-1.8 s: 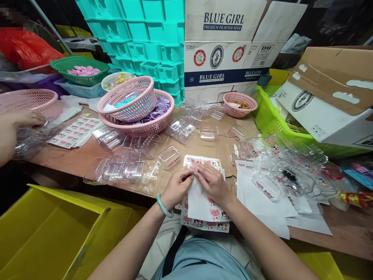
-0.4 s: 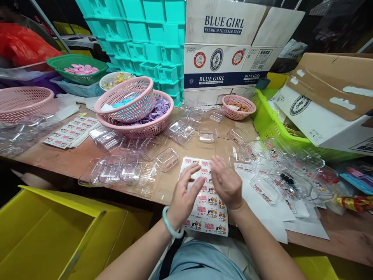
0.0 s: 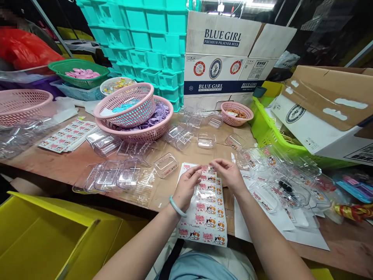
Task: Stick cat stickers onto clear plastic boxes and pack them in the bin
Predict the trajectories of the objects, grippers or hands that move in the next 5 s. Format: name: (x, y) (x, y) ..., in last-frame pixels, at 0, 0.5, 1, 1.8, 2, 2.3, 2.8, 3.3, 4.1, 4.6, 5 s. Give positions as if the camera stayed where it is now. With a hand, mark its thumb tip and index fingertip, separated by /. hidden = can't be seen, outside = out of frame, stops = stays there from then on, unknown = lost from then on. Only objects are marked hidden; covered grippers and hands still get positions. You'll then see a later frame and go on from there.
clear plastic box: (206, 141) (206, 142) (203, 172) (199, 180) stops
cat sticker: (206, 166) (191, 155) (196, 156) (208, 175) (209, 181) (208, 183) (208, 183) (207, 184) (204, 186) (205, 184) (205, 183)
left hand: (203, 170)/(203, 166) (192, 157)/(192, 154) (199, 171)/(195, 157) (193, 178)/(192, 171) (190, 179)/(192, 171) (191, 181)/(192, 173) (191, 182)/(192, 173) (191, 181)/(192, 173) (199, 186)/(194, 175) stops
right hand: (213, 159)/(211, 160) (208, 133)/(210, 132) (223, 160)/(217, 156) (207, 176)/(207, 175) (209, 181)/(209, 181) (207, 183)/(208, 184) (206, 183)/(206, 184) (204, 183)/(206, 185) (212, 185)/(212, 193) (214, 182)/(216, 192) (214, 179)/(216, 189)

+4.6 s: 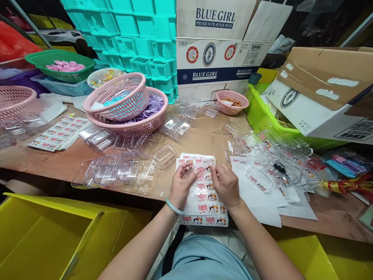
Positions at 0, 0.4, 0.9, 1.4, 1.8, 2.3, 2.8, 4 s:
cat sticker: (204, 170) (203, 170) (204, 169) (201, 169) (208, 162) (203, 167) stops
left hand: (198, 171)/(193, 163) (197, 171)/(193, 162) (198, 172)/(193, 163) (196, 170)/(192, 162) (192, 167)/(191, 162) (191, 166)/(192, 161) (191, 166)/(192, 161) (197, 172)/(193, 163)
right hand: (212, 168)/(214, 177) (212, 165)/(215, 174) (213, 168)/(215, 177) (208, 172)/(206, 173) (219, 163)/(218, 166) (211, 165)/(210, 171) stops

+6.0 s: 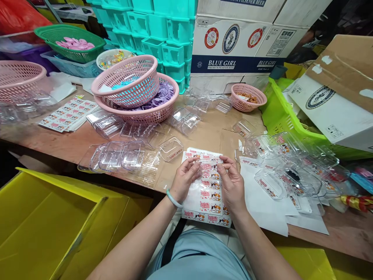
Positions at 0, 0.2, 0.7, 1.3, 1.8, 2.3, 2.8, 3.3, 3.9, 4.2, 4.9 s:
clear plastic box: (208, 165) (208, 165) (208, 165) (209, 167) (212, 167) (211, 167) (211, 166) (211, 165) (207, 140) (205, 139) (202, 159)
cat sticker: (210, 167) (210, 167) (210, 167) (210, 169) (212, 171) (212, 170) (211, 169) (226, 165) (242, 143) (236, 141) (217, 155)
left hand: (199, 163)/(200, 158) (199, 163)/(200, 158) (199, 163)/(199, 158) (207, 168)/(201, 160) (206, 169)/(201, 162) (206, 169)/(201, 162) (205, 167)/(201, 160) (204, 166)/(202, 158) (211, 167)/(211, 170) (204, 142)/(201, 132) (199, 154)/(203, 153)
right hand: (219, 165)/(218, 171) (219, 166)/(218, 171) (219, 165)/(218, 172) (218, 169)/(218, 170) (220, 175)/(218, 175) (222, 171)/(221, 170) (221, 175)/(220, 176) (226, 165)/(231, 167) (233, 162)/(234, 149) (237, 139)/(235, 139) (218, 163)/(224, 153)

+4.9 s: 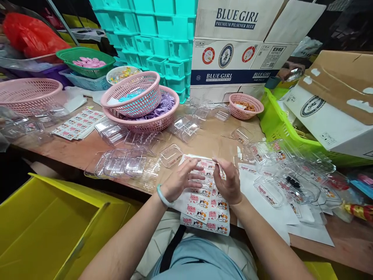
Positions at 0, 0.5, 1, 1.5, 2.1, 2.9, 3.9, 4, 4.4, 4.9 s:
clear plastic box: (199, 166) (205, 177) (201, 180) (200, 179) (201, 176) (202, 175) (165, 164) stops
partly used cat sticker sheet: (194, 189) (194, 189) (194, 189) (194, 189) (194, 189) (194, 189) (198, 197) (199, 198) (199, 193) (205, 197)
cat sticker: (213, 162) (208, 176) (204, 180) (204, 179) (204, 180) (204, 181) (166, 169) stops
left hand: (196, 160)/(201, 159) (196, 171)/(202, 165) (197, 171)/(203, 166) (197, 171)/(203, 166) (204, 178)/(204, 166) (195, 182)/(194, 167) (190, 179)/(185, 161) (192, 180)/(186, 161) (196, 172)/(196, 174) (201, 167)/(208, 165)
right hand: (215, 170)/(219, 160) (210, 174)/(211, 176) (206, 175)/(208, 178) (205, 175)/(206, 179) (211, 178)/(207, 174) (217, 169)/(211, 164) (204, 212)/(201, 190) (204, 213)/(200, 192) (204, 197)/(202, 177) (202, 166)/(197, 160)

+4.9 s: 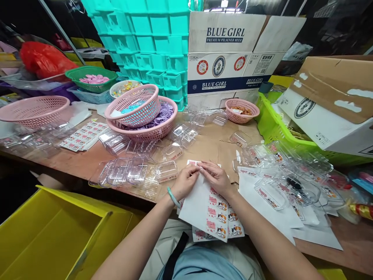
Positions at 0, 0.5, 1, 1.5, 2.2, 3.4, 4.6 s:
clear plastic box: (189, 137) (189, 137) (188, 139) (203, 145) (202, 180) (204, 176) (206, 178)
partly used cat sticker sheet: (205, 202) (209, 176) stops
cat sticker: (198, 166) (224, 151) (220, 155) (224, 142) (225, 153) (202, 171) (204, 175)
left hand: (201, 172)/(207, 170) (204, 167)/(206, 161) (201, 148)/(200, 143) (198, 146)/(197, 138) (196, 175)/(198, 168) (197, 174)/(201, 168) (198, 169)/(202, 166)
right hand: (202, 171)/(196, 165) (222, 161)/(218, 151) (220, 153)/(220, 156) (212, 157)/(230, 141) (215, 180)/(219, 160) (202, 172)/(207, 176) (206, 169)/(211, 177)

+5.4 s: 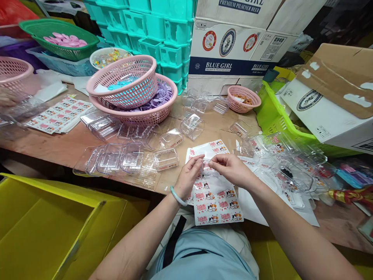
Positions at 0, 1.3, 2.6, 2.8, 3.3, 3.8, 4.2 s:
clear plastic box: (207, 167) (213, 166) (203, 174) (204, 173) (209, 175) stops
cat sticker: (207, 166) (215, 168) (205, 176) (205, 174) (211, 175) stops
left hand: (203, 159)/(206, 156) (208, 168)/(205, 156) (199, 176)/(195, 166) (198, 174)/(194, 165) (202, 175)/(199, 162) stops
right hand: (208, 162)/(212, 170) (217, 165)/(224, 153) (213, 174)/(211, 163) (213, 175)/(212, 165) (225, 181)/(217, 162) (222, 181)/(216, 165) (221, 176)/(216, 163)

